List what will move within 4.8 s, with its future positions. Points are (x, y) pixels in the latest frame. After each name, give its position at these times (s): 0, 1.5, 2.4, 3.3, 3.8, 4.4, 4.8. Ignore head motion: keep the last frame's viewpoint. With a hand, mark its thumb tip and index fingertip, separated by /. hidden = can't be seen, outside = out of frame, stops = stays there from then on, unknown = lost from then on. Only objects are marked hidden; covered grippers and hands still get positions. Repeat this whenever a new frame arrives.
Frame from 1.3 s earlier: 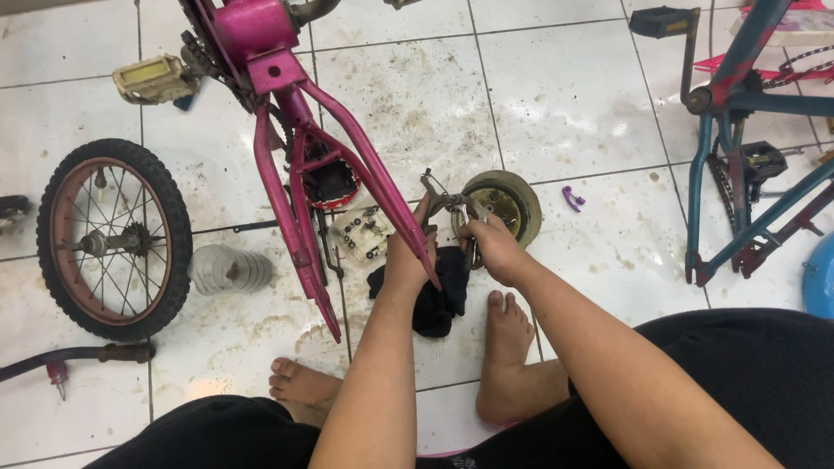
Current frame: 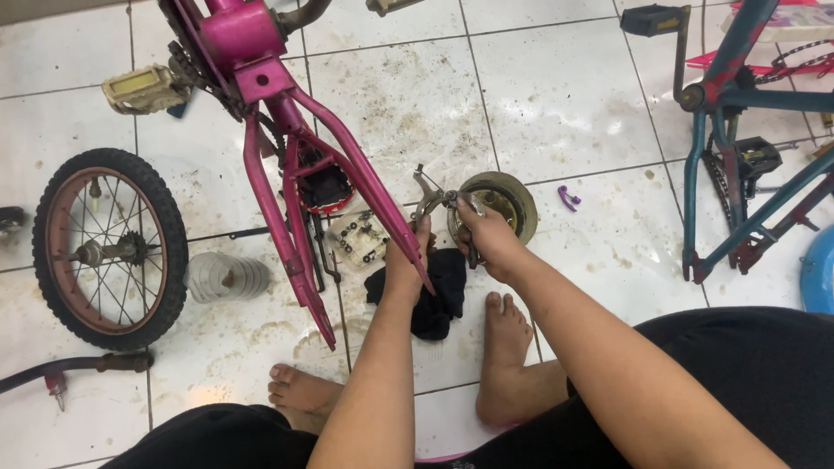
rusty metal brake caliper: (446, 201) (432, 225) (436, 230) (445, 225) (450, 225) (433, 244) (430, 243)
left hand: (424, 220)/(424, 227) (415, 208)/(421, 200) (432, 222)/(425, 213) (456, 247)/(429, 210) (455, 256)/(427, 203) (414, 205)/(414, 227) (414, 208)/(417, 225)
right hand: (461, 200)/(457, 217) (430, 251)/(435, 213) (446, 212)/(448, 212) (451, 211)/(451, 210) (449, 209)/(449, 214) (434, 235)/(433, 234) (431, 235)/(427, 240)

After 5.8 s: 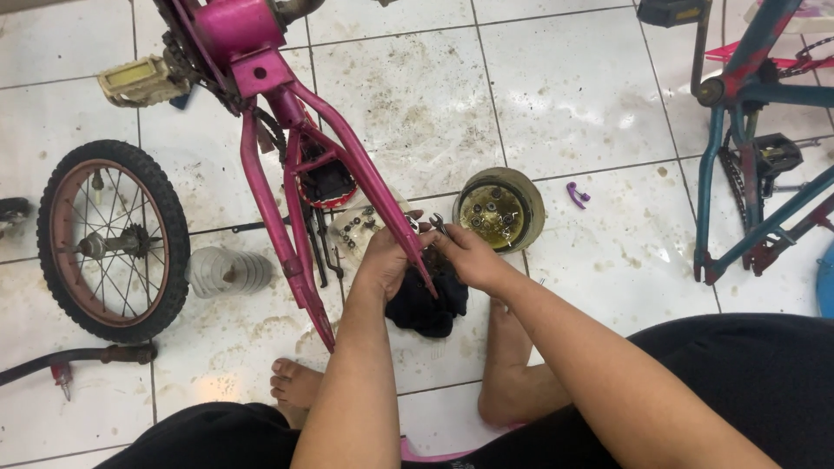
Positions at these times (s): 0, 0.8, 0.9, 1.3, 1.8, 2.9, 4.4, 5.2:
rusty metal brake caliper: (429, 242) (429, 247) (429, 249) (418, 260) (405, 269) (413, 288) stops
left hand: (439, 236)/(422, 216) (432, 224)/(420, 225) (432, 224)/(420, 228) (415, 235)/(415, 244) (399, 258)/(392, 259) (392, 261)/(392, 281) (388, 264)/(392, 283) (386, 264)/(392, 282)
right hand: (439, 230)/(438, 244) (429, 239)/(436, 242) (428, 241)/(439, 242) (423, 254)/(424, 265) (410, 274)/(415, 285) (414, 278)/(423, 300) (408, 280)/(411, 288) (407, 283)/(408, 290)

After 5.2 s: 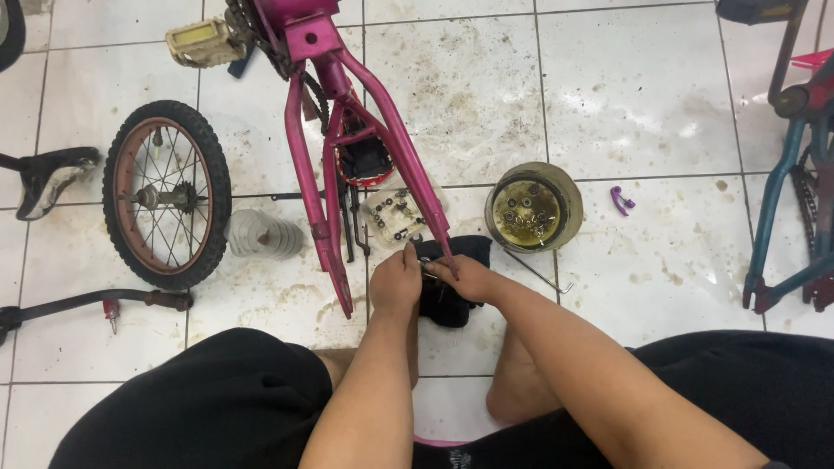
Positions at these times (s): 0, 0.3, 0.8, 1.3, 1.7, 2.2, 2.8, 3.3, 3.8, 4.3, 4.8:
rusty metal brake caliper: (427, 270) (423, 265) (465, 257) (480, 230) (470, 233) (413, 241) (411, 216) (387, 167) (388, 165) (389, 161) (386, 157)
left hand: (408, 244)/(412, 263) (397, 239)/(411, 249) (419, 263)/(414, 246) (434, 247)/(431, 243) (446, 264)/(439, 257) (406, 253)/(391, 230) (354, 208)/(362, 218) (330, 179)/(351, 189) (329, 182)/(345, 184) (330, 181)/(345, 184) (324, 174)/(341, 175)
right hand: (427, 264)/(427, 272) (429, 260)/(431, 274) (456, 230)/(462, 241) (486, 204)/(485, 217) (455, 229)/(464, 224) (391, 236)/(409, 226) (397, 197)/(406, 201) (418, 158)/(411, 160) (397, 159)/(392, 160) (396, 153)/(393, 156) (393, 150)/(389, 150)

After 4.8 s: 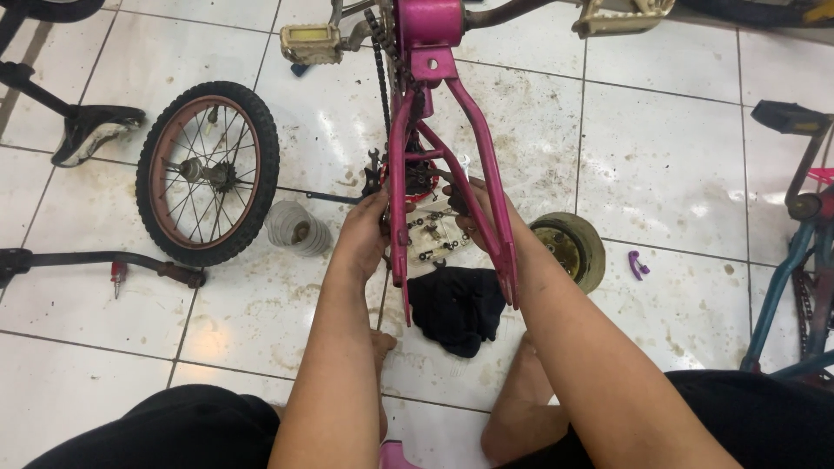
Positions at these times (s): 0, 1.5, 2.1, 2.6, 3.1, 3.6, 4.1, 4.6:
left hand: (384, 187)/(394, 191) (386, 180)/(396, 182) (383, 173)/(395, 177) (389, 186)/(393, 188) (393, 185)/(386, 193) (386, 185)/(385, 183) (399, 191)/(400, 181) (400, 197)/(399, 181)

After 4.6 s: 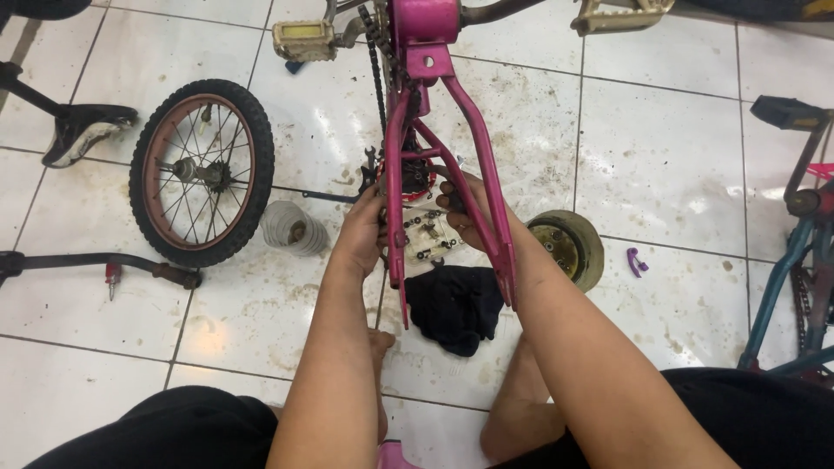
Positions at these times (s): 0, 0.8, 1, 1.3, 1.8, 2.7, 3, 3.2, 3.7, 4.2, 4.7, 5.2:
rusty metal brake caliper: (444, 181) (441, 174) (438, 172) (440, 174) (440, 177) (451, 207) (449, 199) (450, 191) (447, 197) (447, 194) (451, 195) (440, 183)
left hand: (393, 198)/(393, 180) (391, 194)/(394, 184) (386, 188)/(391, 182) (386, 187)/(391, 184) (387, 182)/(391, 183) (371, 231)/(350, 234) (347, 217)/(334, 209) (374, 208)/(361, 218) (421, 180)/(401, 198) (417, 179)/(394, 191) (387, 175)/(418, 197) (394, 179)/(413, 198)
right hand: (451, 174)/(448, 173) (454, 173)/(453, 180) (452, 175)/(449, 181) (451, 172)/(449, 178) (446, 179)/(446, 185) (453, 185)/(446, 192) (455, 188)/(446, 192) (453, 184)/(446, 191) (458, 197)/(455, 206) (457, 196)/(451, 203) (463, 193)/(452, 199) (452, 190)/(444, 191)

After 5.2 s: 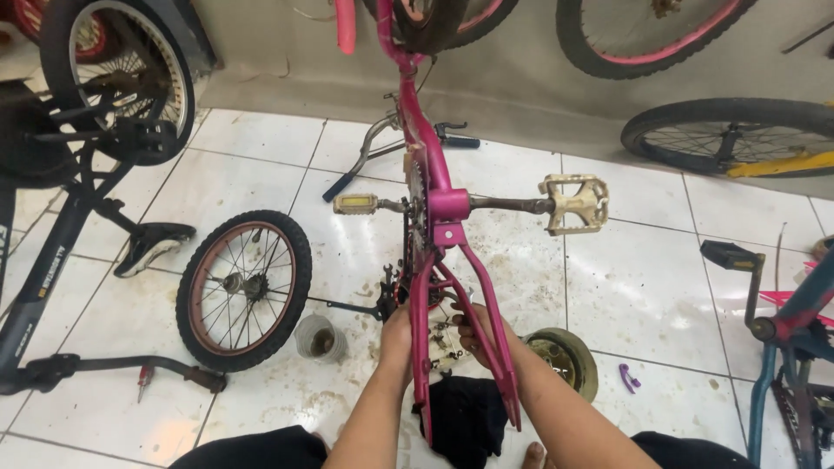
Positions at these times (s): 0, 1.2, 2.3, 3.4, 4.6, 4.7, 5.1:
rusty metal brake caliper: (452, 302) (445, 294) (448, 289) stops
left hand: (415, 301)/(430, 314) (398, 284)/(414, 298) (407, 282)/(414, 287) stops
right hand: (462, 307)/(455, 307) (459, 294)/(446, 296) (457, 289)/(450, 297) (459, 286)/(449, 293) stops

